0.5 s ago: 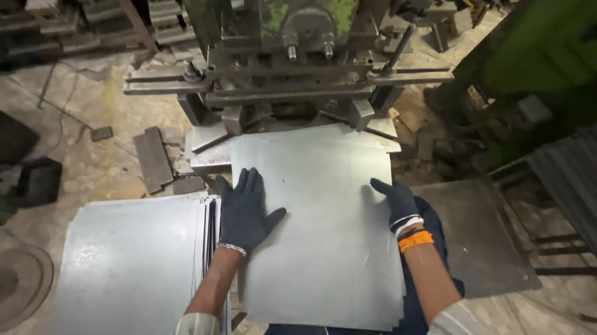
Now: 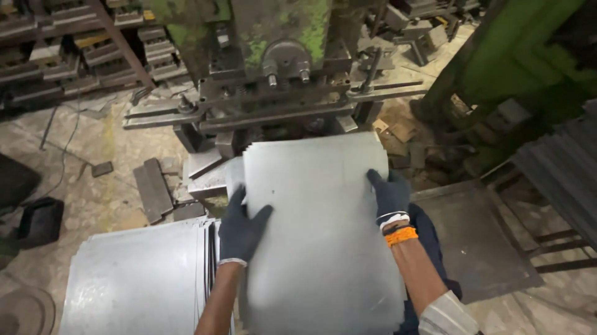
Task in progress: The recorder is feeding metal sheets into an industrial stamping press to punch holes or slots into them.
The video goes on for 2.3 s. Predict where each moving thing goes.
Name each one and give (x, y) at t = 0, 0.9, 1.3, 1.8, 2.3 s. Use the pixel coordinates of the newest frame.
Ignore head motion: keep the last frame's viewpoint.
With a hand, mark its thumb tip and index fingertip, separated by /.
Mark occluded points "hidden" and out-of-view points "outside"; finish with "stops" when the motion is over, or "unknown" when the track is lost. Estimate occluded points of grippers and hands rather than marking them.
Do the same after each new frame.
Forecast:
bundle of gray metal sheets: (319, 228) (316, 172) (317, 167) (302, 149) (294, 134)
left hand: (271, 210)/(247, 190) (255, 180)/(237, 169) (252, 181)/(239, 174) (238, 167)/(221, 159) (250, 159)/(221, 147)
right hand: (366, 174)/(377, 180) (393, 136)/(403, 126) (394, 130)/(412, 114) (389, 129)/(390, 115) (366, 141)/(370, 135)

